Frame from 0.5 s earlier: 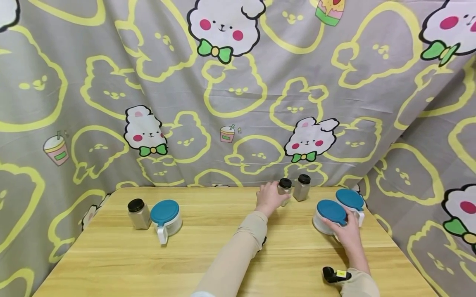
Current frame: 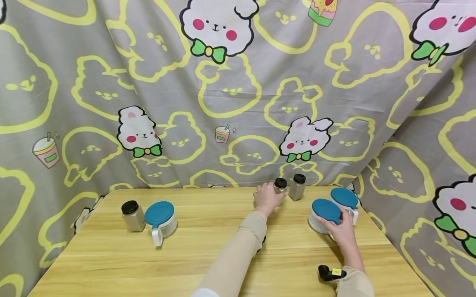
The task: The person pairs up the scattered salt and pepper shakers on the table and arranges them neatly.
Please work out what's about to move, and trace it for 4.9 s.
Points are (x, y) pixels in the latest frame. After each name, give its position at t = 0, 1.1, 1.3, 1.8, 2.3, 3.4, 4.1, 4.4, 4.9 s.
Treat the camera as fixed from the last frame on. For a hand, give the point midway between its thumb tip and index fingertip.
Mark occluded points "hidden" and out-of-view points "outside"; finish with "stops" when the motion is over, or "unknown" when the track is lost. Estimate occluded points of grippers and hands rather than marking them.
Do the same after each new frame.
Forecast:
glass shaker with black cap: (279, 191) (279, 192) (279, 193) (279, 193) (280, 191) (276, 191) (271, 192) (269, 192) (264, 194)
white seasoning pot with blue lid: (324, 215) (324, 215) (325, 215) (324, 215) (324, 215) (322, 213) (319, 210) (317, 209) (313, 208)
left hand: (282, 189) (283, 190) (282, 190) (281, 190) (282, 188) (277, 189) (272, 190) (270, 190) (264, 191)

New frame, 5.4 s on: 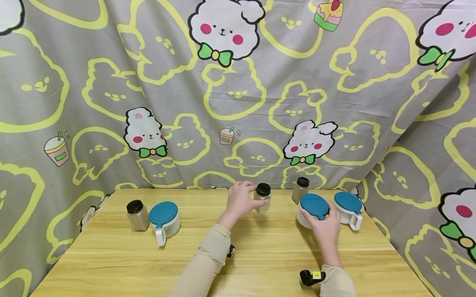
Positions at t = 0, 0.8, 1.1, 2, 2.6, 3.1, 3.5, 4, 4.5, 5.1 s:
glass shaker with black cap: (263, 198) (254, 199) (249, 200) (237, 204) (233, 207) (230, 207) (228, 208) (223, 210) (222, 212) (221, 213)
white seasoning pot with blue lid: (312, 210) (303, 210) (299, 210) (287, 211) (280, 212) (274, 210) (267, 210) (260, 211) (255, 212) (249, 213)
left hand: (263, 195) (253, 196) (249, 197) (238, 201) (232, 204) (228, 205) (227, 207) (223, 208) (220, 210) (219, 211)
right hand: (316, 208) (307, 207) (304, 208) (290, 209) (283, 209) (276, 207) (269, 207) (262, 208) (256, 208) (250, 209)

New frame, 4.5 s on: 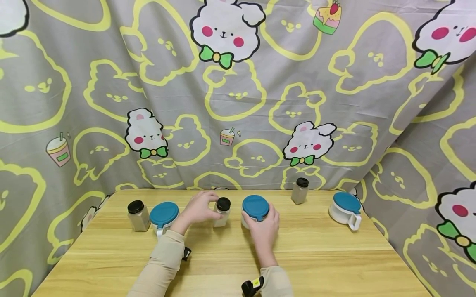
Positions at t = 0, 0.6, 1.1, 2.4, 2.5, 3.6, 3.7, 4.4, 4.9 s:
white seasoning pot with blue lid: (255, 212) (249, 212) (246, 212) (241, 213) stops
left hand: (221, 210) (219, 211) (219, 212) (217, 212) (216, 212) (217, 212) (216, 213) (216, 208) (213, 203)
right hand: (256, 208) (250, 209) (247, 210) (242, 210) (241, 210) (240, 212) (240, 212) (241, 211) (241, 208)

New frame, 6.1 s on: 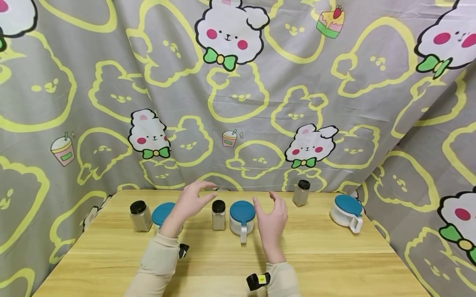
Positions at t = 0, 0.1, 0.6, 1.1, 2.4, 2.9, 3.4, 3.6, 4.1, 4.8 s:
left hand: (217, 191) (220, 191) (231, 194) (242, 194) (271, 190) (280, 190) (294, 192) (297, 192) (300, 190) (303, 189)
right hand: (262, 197) (263, 197) (269, 199) (275, 201) (305, 198) (318, 196) (332, 195) (338, 195) (349, 198) (356, 205)

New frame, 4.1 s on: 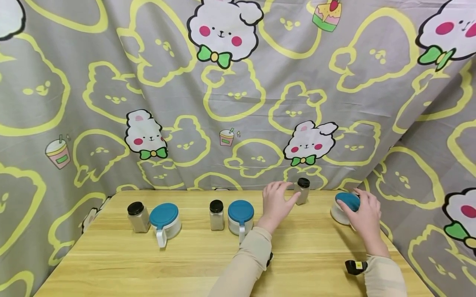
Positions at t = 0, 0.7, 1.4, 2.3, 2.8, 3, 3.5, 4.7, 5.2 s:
right hand: (349, 196) (357, 204) (356, 206) stops

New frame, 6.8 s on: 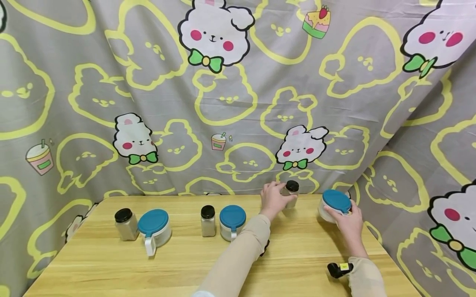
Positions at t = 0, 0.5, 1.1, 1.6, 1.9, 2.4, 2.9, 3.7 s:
glass shaker with black cap: (291, 194) (292, 195) (289, 197) (288, 201) (287, 204) (285, 208) (286, 210) (287, 214)
white seasoning pot with blue lid: (335, 206) (335, 207) (332, 209) (331, 211) (330, 211) (329, 212) (323, 214) (318, 217)
left hand: (293, 191) (294, 191) (291, 194) (290, 197) (290, 201) (288, 203) (288, 205) (289, 209)
right hand: (341, 204) (340, 205) (338, 206) (337, 208) (335, 209) (334, 212) (329, 214) (324, 218)

